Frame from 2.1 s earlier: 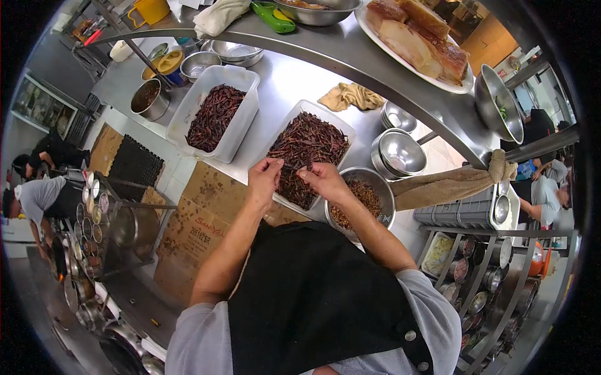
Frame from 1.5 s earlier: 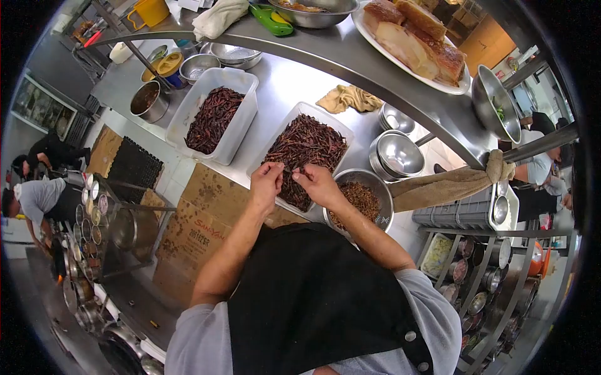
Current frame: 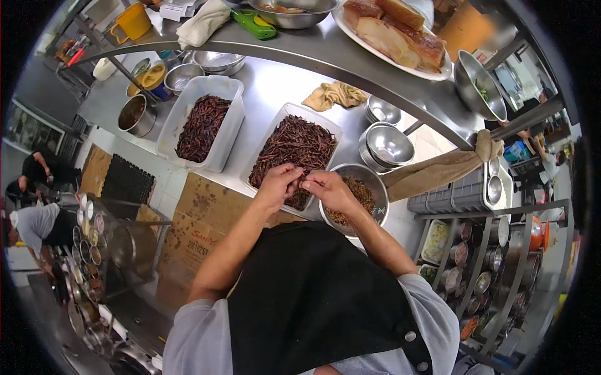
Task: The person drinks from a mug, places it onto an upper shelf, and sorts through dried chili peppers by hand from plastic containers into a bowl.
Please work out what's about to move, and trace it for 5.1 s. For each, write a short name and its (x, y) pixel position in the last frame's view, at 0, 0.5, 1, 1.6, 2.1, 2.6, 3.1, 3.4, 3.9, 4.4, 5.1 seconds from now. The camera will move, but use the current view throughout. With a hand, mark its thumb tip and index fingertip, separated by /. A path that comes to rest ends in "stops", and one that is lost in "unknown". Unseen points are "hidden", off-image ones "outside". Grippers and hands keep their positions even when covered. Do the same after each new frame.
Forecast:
handful of dried red chili peppers: (298, 182) (236, 159) hidden hidden hidden hidden hidden hidden hidden hidden hidden
handful of dried red chili peppers: hidden hidden hidden hidden (281, 169) (272, 177) (272, 178) (263, 173) (265, 174) (262, 171) (257, 186)
left hand: (300, 168)/(299, 177) (235, 148)/(236, 150) (195, 133)/(190, 135) (239, 170)/(238, 159) (280, 174)/(280, 168) (276, 170)/(280, 173) (270, 171)/(271, 170) (263, 167)/(264, 168) (261, 167)/(261, 169) (265, 167)/(265, 172) (259, 180)/(266, 183)
right hand: (305, 185)/(306, 188) (342, 187)/(342, 183) (291, 186)/(300, 184) (282, 165)/(283, 167) (287, 167)/(289, 172) (301, 156)/(302, 162) (276, 186)/(277, 183) (276, 181)/(277, 179) (273, 179)/(275, 181) (289, 174)/(289, 170) (305, 164)/(305, 163)

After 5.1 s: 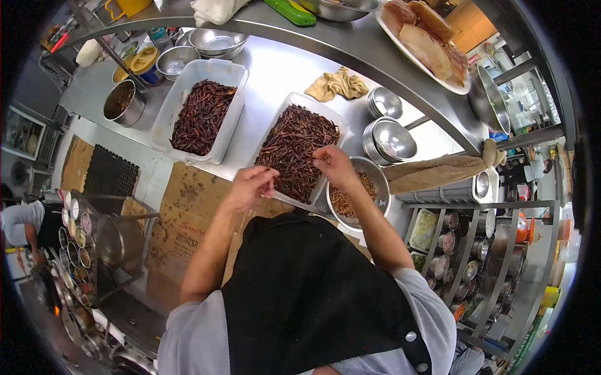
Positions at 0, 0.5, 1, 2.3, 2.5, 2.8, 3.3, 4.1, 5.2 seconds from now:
handful of dried red chili peppers: (269, 181) (251, 177) (294, 161) (265, 182) (276, 180) (266, 176) (267, 187) (249, 194) (281, 164)
left hand: (271, 175)/(278, 178) (250, 163)/(258, 165) (294, 157)/(294, 159) (269, 163)/(272, 169) (281, 166)/(281, 170) (270, 168)/(272, 169) (268, 170)/(271, 172) (249, 182)/(254, 178) (281, 149)/(285, 154)
right hand: (317, 158)/(316, 156) (302, 173)/(304, 171) (297, 165)/(299, 167) (290, 169)/(291, 170) (289, 179)/(290, 178) (292, 170)/(297, 170) (289, 155)/(291, 157) (266, 156)/(267, 153) (298, 154)/(298, 156)

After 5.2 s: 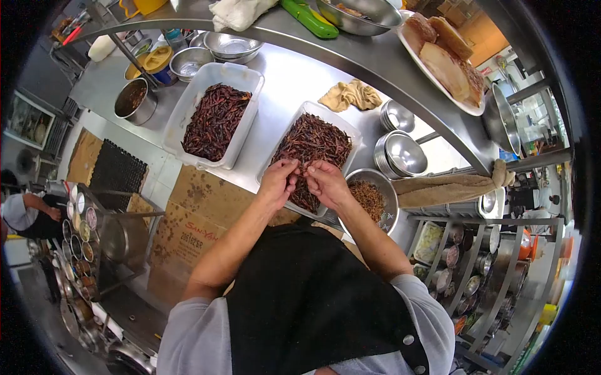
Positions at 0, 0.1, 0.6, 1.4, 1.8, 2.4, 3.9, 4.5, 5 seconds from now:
handful of dried red chili peppers: (294, 174) (289, 174) (288, 178) (279, 181) (292, 187) (246, 179) (299, 179) (310, 173) (304, 172)
left hand: (295, 160)/(298, 165) (292, 161)/(295, 167) (293, 167)/(297, 170) (281, 175)/(285, 175) (292, 170)/(298, 171) (246, 164)/(251, 164) (304, 164)/(305, 166) (312, 163)/(312, 168) (303, 157)/(307, 161)
right hand: (311, 166)/(311, 168) (314, 166)/(314, 168) (310, 177)/(308, 175) (298, 180)/(298, 182) (302, 176)/(300, 177) (327, 149)/(327, 147) (320, 155)/(320, 160) (318, 171)/(319, 172) (316, 170)/(318, 173)

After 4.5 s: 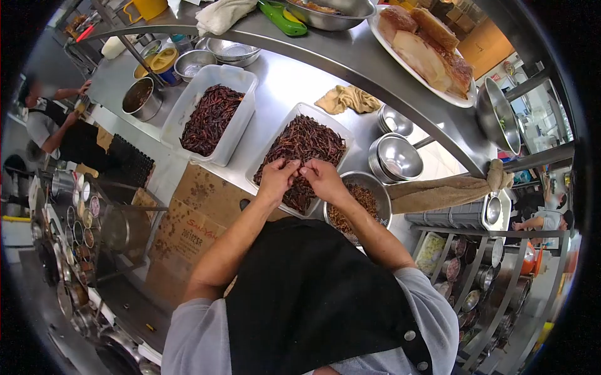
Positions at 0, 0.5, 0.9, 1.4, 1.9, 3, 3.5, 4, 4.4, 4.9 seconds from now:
left hand: (296, 162)/(296, 166) (288, 155)/(292, 159) (294, 163)/(297, 165) (298, 168)/(298, 169) (294, 170)/(293, 171) (291, 154)/(292, 156) (288, 149)/(290, 153) (291, 159)/(290, 160) (294, 171)/(293, 167) (302, 172)/(303, 171)
right hand: (303, 170)/(304, 171) (300, 168)/(302, 172) (307, 150)/(304, 153) (302, 156)/(301, 159) (311, 152)/(311, 158) (296, 161)/(300, 167) (302, 164)/(301, 165) (303, 156)/(302, 159) (301, 161)/(301, 165) (304, 153)/(303, 157)

